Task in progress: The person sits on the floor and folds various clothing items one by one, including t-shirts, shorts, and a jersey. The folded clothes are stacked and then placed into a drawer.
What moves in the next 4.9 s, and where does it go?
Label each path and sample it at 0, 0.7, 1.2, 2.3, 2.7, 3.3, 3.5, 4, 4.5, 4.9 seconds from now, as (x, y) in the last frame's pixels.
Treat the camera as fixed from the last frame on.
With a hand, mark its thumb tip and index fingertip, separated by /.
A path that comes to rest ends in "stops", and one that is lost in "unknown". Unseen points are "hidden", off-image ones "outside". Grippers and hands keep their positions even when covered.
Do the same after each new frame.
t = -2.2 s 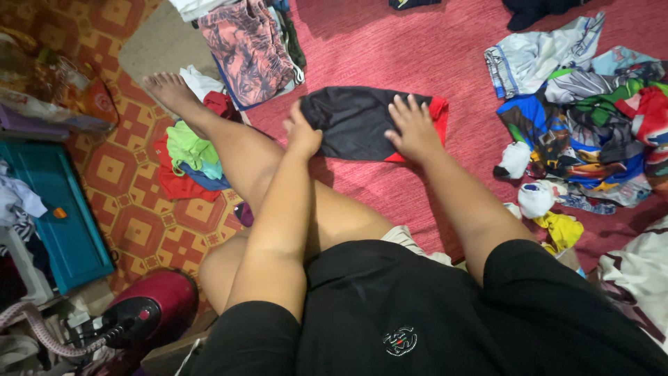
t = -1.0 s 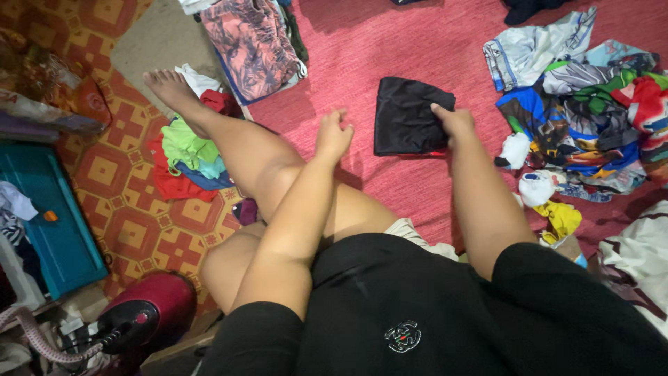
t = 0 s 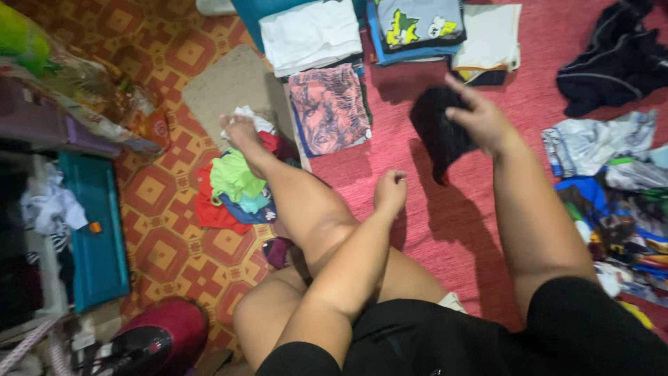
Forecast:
black shorts with red trim: (443, 127) (407, 103) (414, 113) stops
black Bulls 23 jersey: hidden hidden hidden outside outside outside outside (538, 333) (477, 278) (443, 194)
left hand: (402, 181)/(403, 176) (406, 184)/(407, 179) (398, 189)/(400, 182) (434, 242)/(440, 230) (469, 304)/(468, 267) outside outside (333, 276)/(336, 260) (395, 255)/(390, 242) (332, 160)/(343, 143)
right hand: (447, 115)/(445, 80) (431, 92)/(441, 63) (525, 180)/(528, 166) outside outside outside outside (619, 295)/(607, 295) (573, 246)/(568, 245) (539, 138)/(535, 121)

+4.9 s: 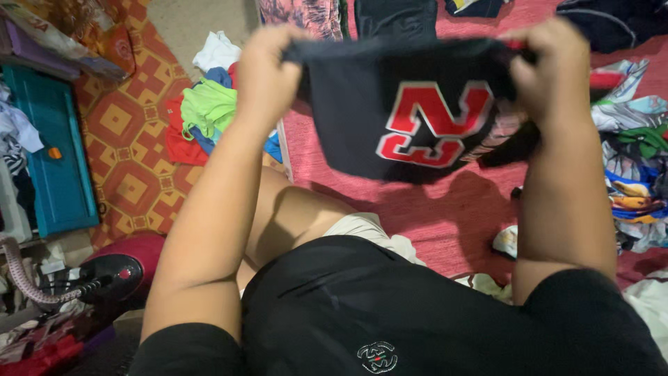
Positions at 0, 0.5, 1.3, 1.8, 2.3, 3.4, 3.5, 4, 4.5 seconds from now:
black Bulls 23 jersey: (409, 110) (405, 157) (412, 130) (474, 139) (413, 156) (422, 147) (417, 139) (414, 58) (406, 179)
left hand: (291, 59)/(305, 38) (317, 117)/(320, 105) (362, 220)/(354, 207) (407, 236)/(412, 230) (346, 133)/(361, 136) (287, 100)/(285, 86) (287, 89)/(291, 78) (281, 43)/(283, 30) (315, 202)/(318, 197)
right hand: (518, 55)/(517, 33) (506, 113)/(511, 103) (366, 123)/(362, 120) (477, 128)/(478, 113) (425, 153)/(409, 142) (581, 88)/(593, 82) (577, 75)/(576, 73) (583, 21)/(584, 14) (525, 204)/(518, 197)

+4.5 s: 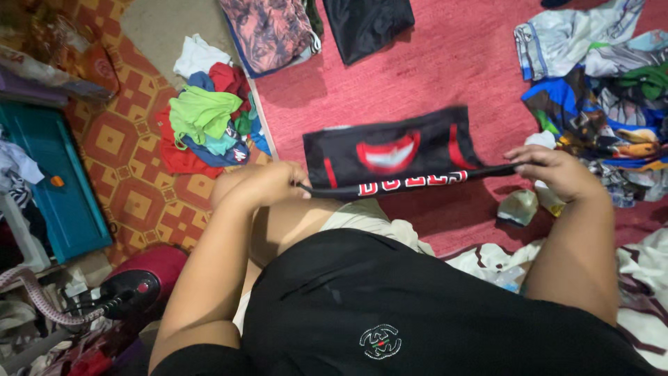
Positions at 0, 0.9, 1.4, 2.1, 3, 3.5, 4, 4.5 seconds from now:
black Bulls 23 jersey: (395, 157) (402, 46) (399, 121) (396, 113) (395, 110) (393, 109) stops
left hand: (304, 193)/(307, 187) (288, 90)/(286, 85) (320, 182)/(320, 177) (307, 103)/(308, 109) (308, 96)/(302, 112) (308, 105)/(301, 116) (309, 117)/(301, 124) (311, 118)/(300, 121)
right hand: (523, 166)/(514, 160) (537, 30)/(531, 37) (504, 149)/(500, 147) (476, 65)/(477, 71) (475, 63)/(481, 76) (473, 63)/(487, 63) (333, 135)/(332, 102) (432, 96)/(453, 66)

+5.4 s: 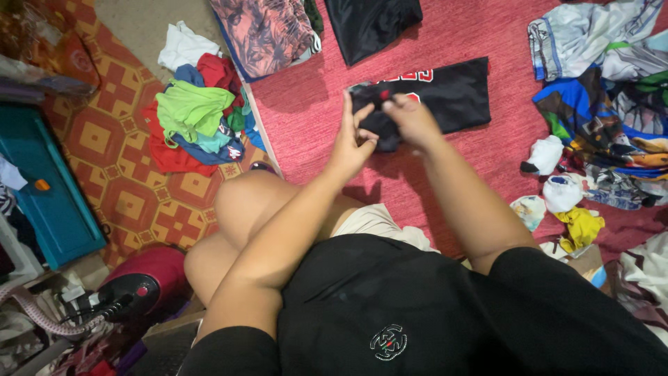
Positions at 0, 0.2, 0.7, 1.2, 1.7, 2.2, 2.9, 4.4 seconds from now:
black Bulls 23 jersey: (423, 102) (429, 104) (441, 103) (430, 101) outside outside outside outside
left hand: (373, 140)/(342, 93) (369, 137)/(346, 92) (348, 138)/(345, 117) (314, 118)/(320, 117) (314, 115)/(322, 118) (313, 114)/(322, 118) (308, 128)/(313, 122) (286, 149)/(286, 142)
right hand: (385, 105)/(377, 103) (444, 88)/(439, 83) (465, 89)/(495, 87) (445, 89)/(440, 79) outside outside (422, 176)/(436, 153) (388, 153)/(403, 129)

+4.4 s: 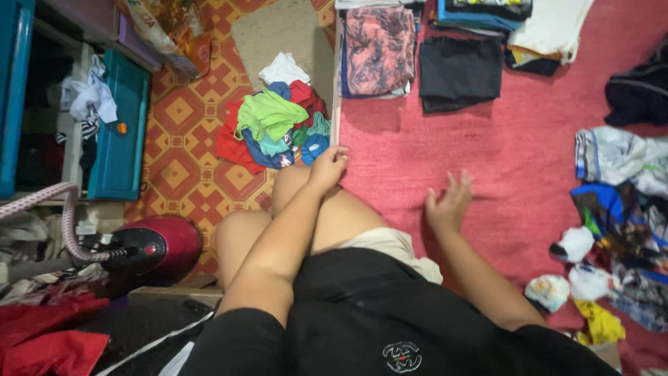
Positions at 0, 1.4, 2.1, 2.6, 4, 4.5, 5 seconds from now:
stack of folded shirts with a white one on top: (376, 3) outside outside outside outside outside outside
left hand: (345, 158)/(346, 152) outside/(358, 15) outside/(363, 2) outside outside outside outside
right hand: (430, 191)/(450, 175) outside/(408, 9) (414, 4)/(404, 23) (441, 34)/(433, 42) outside outside outside

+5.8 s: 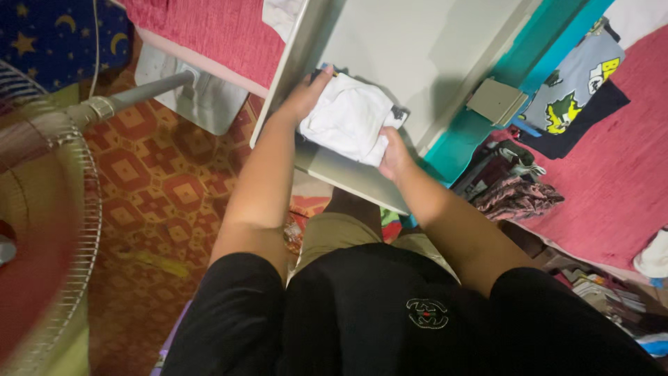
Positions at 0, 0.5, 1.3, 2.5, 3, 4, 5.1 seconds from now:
stack of folded shirts with a white one on top: (350, 118) (335, 123) (325, 116) (345, 126) (347, 115) (322, 99) (368, 115)
left hand: (329, 72)/(326, 78) (349, 101)/(339, 75) (332, 139)/(334, 111) (367, 89)/(353, 65) (360, 55)/(341, 67) (271, 69)/(275, 75) (525, 252)/(544, 200)
right hand: (380, 130)/(361, 124) (359, 137)/(351, 127) (338, 148)/(352, 112) (338, 155)/(338, 145) (367, 126)/(372, 107) (346, 97)/(348, 91) (526, 224)/(551, 212)

